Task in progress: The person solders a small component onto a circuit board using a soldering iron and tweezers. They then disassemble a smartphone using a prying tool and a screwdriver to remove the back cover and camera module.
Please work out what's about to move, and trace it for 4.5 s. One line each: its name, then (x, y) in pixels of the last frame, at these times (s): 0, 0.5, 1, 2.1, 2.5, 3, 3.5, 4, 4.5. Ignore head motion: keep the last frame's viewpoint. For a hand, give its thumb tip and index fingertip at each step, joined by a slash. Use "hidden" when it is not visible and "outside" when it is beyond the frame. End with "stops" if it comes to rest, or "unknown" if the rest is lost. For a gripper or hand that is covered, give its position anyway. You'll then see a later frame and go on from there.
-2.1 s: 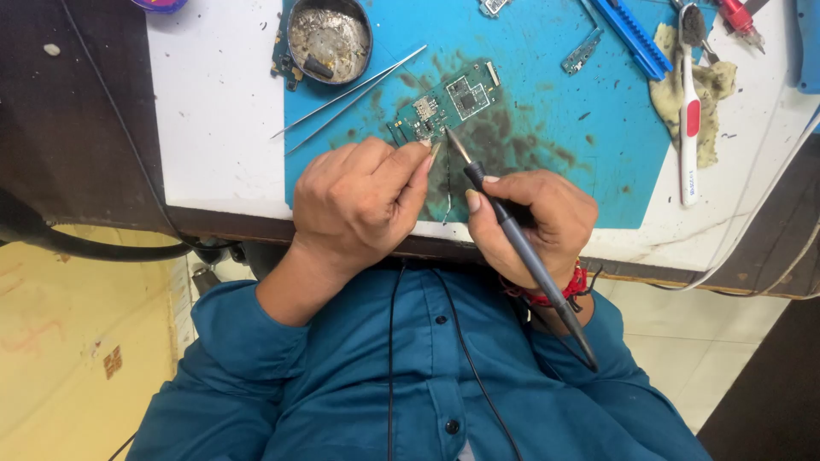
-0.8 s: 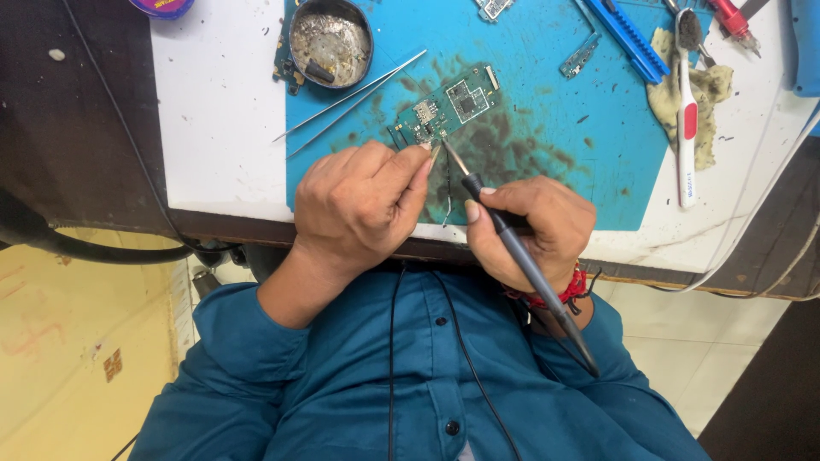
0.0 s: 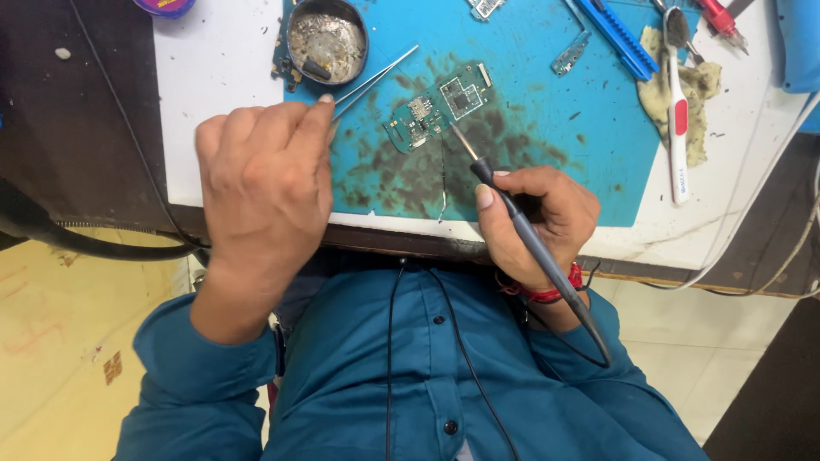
metal tweezers: (355, 93) (359, 120) (280, 128) (219, 89) (226, 86) (229, 87) (350, 161) (372, 183) (369, 184)
left hand: (325, 135)/(323, 104) (331, 159)/(337, 124) (315, 152)/(298, 126) (284, 75)/(257, 56) (289, 74)/(267, 56) (291, 75)/(274, 60) (395, 156)/(376, 145) (408, 163)/(390, 165) (406, 167)/(391, 166)
right hand: (486, 186)/(502, 178) (487, 190)/(504, 183) (489, 195)/(506, 186) (483, 203)/(503, 193) (481, 204)/(502, 193) (482, 201)/(501, 192) (490, 193)/(507, 185) (482, 196)/(498, 188) (474, 197)/(493, 189)

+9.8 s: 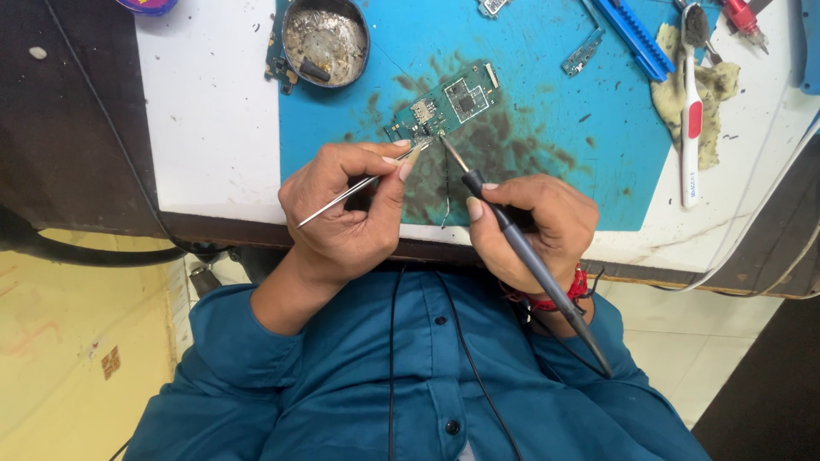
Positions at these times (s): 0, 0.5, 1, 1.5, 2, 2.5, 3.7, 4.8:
grey soldering iron: (520, 245) (521, 247) (520, 244) (517, 247) (514, 250) (515, 250) (535, 253) hidden
metal tweezers: (363, 183) (362, 186) (362, 187) (361, 186) (360, 185) (360, 184) (357, 156) (182, 179)
left hand: (405, 162)/(385, 163) (407, 165)/(384, 166) (404, 166)/(385, 167) (403, 165)/(384, 165) (402, 163)/(384, 163) (402, 162)/(384, 162) (390, 154)/(376, 151) (138, 213)/(136, 186)

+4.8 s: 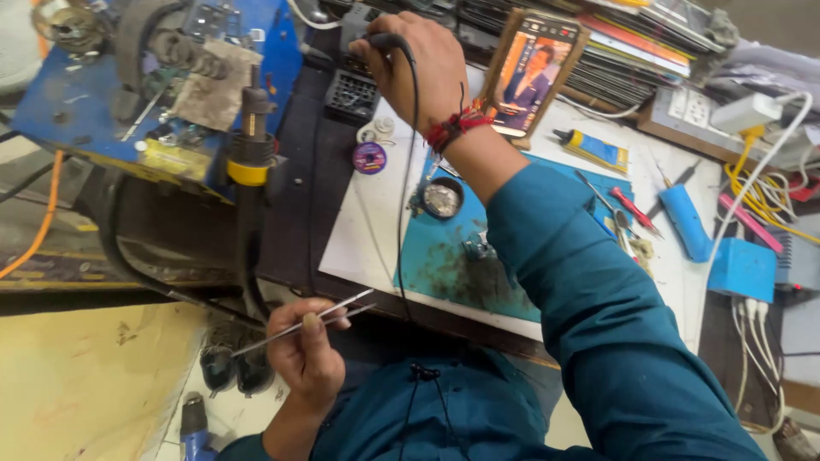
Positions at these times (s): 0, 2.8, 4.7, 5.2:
grey soldering iron: (379, 42) hidden (399, 112) hidden
metal tweezers: (305, 324) (453, 207) stops
right hand: (358, 44)/(373, 38) (573, 261)/(580, 218) (652, 213)/(637, 210) (618, 286)/(637, 257)

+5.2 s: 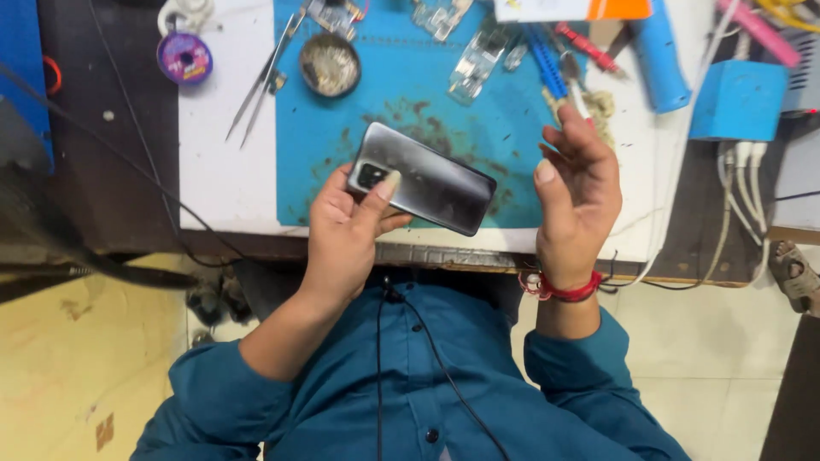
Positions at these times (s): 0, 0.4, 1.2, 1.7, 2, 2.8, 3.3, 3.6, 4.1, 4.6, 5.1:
Oppo smartphone: (423, 179) (441, 188) (435, 186) stops
smartphone back cover: (423, 179) (441, 188) (435, 186) stops
blue utility knife: (543, 58) (543, 58) (545, 80) (599, 122) (604, 115) (678, 144) (570, 197) (577, 186) (552, 185) stops
stained yellow cloth: (587, 111) (587, 111) (595, 142) (599, 162) (596, 142) (602, 123) stops
white and red toothbrush: (575, 92) (575, 92) (573, 126) (572, 149) (582, 150) (612, 153) stops
left hand: (388, 181)/(388, 166) (389, 213)/(374, 177) (457, 220)/(438, 170) (454, 216)/(437, 169) (452, 215)/(436, 172) (456, 221)/(436, 170) stops
right hand: (542, 168)/(568, 125) (455, 228)/(476, 182) (542, 111)/(552, 93) (636, 126)/(657, 119) (628, 115)/(659, 95) (654, 140)/(661, 123) (540, 173)/(547, 167) (539, 165)/(548, 153) (505, 168)/(508, 160) (506, 168)/(508, 162) (504, 170)/(505, 167)

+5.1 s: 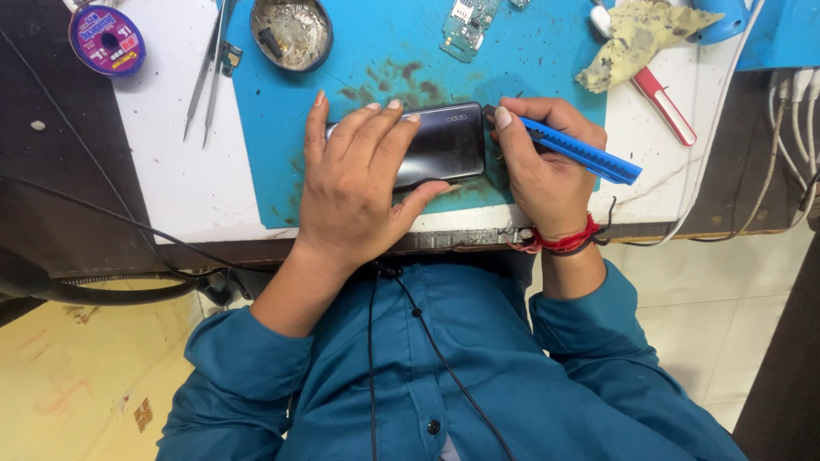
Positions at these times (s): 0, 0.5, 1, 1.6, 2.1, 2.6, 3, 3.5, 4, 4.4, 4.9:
Oppo smartphone: (409, 146) (409, 146) (410, 156) (415, 148) (442, 133) (448, 136) (444, 136) (425, 141) (429, 139) (414, 140) (424, 136)
smartphone back cover: (409, 146) (409, 146) (410, 156) (415, 148) (440, 128) (446, 130) (443, 128) (327, 160) (182, 122) (124, 38) (158, 29)
blue utility knife: (568, 146) (584, 130) (589, 141) (591, 163) (605, 154) (616, 163) (625, 157) (514, 113) (495, 115) (499, 92) (543, 54)
left hand: (449, 189)/(411, 118) (452, 191)/(413, 113) (451, 207)/(414, 103) (462, 191)/(421, 89) (496, 161)/(444, 66) (490, 160)/(468, 63) (462, 158)/(465, 63) (380, 190)/(315, 84) (151, 107)/(141, 84) (138, 92)/(139, 47) (302, 157)/(220, 88)
right hand: (502, 112)/(503, 107) (511, 122)/(507, 117) (525, 140)/(520, 139) (522, 158)/(517, 156) (560, 138)/(554, 140) (544, 140)/(549, 137) (567, 130)/(553, 137) (500, 121)/(517, 98) (487, 121)/(510, 102) (496, 104)/(514, 84) (608, 53)/(613, 35)

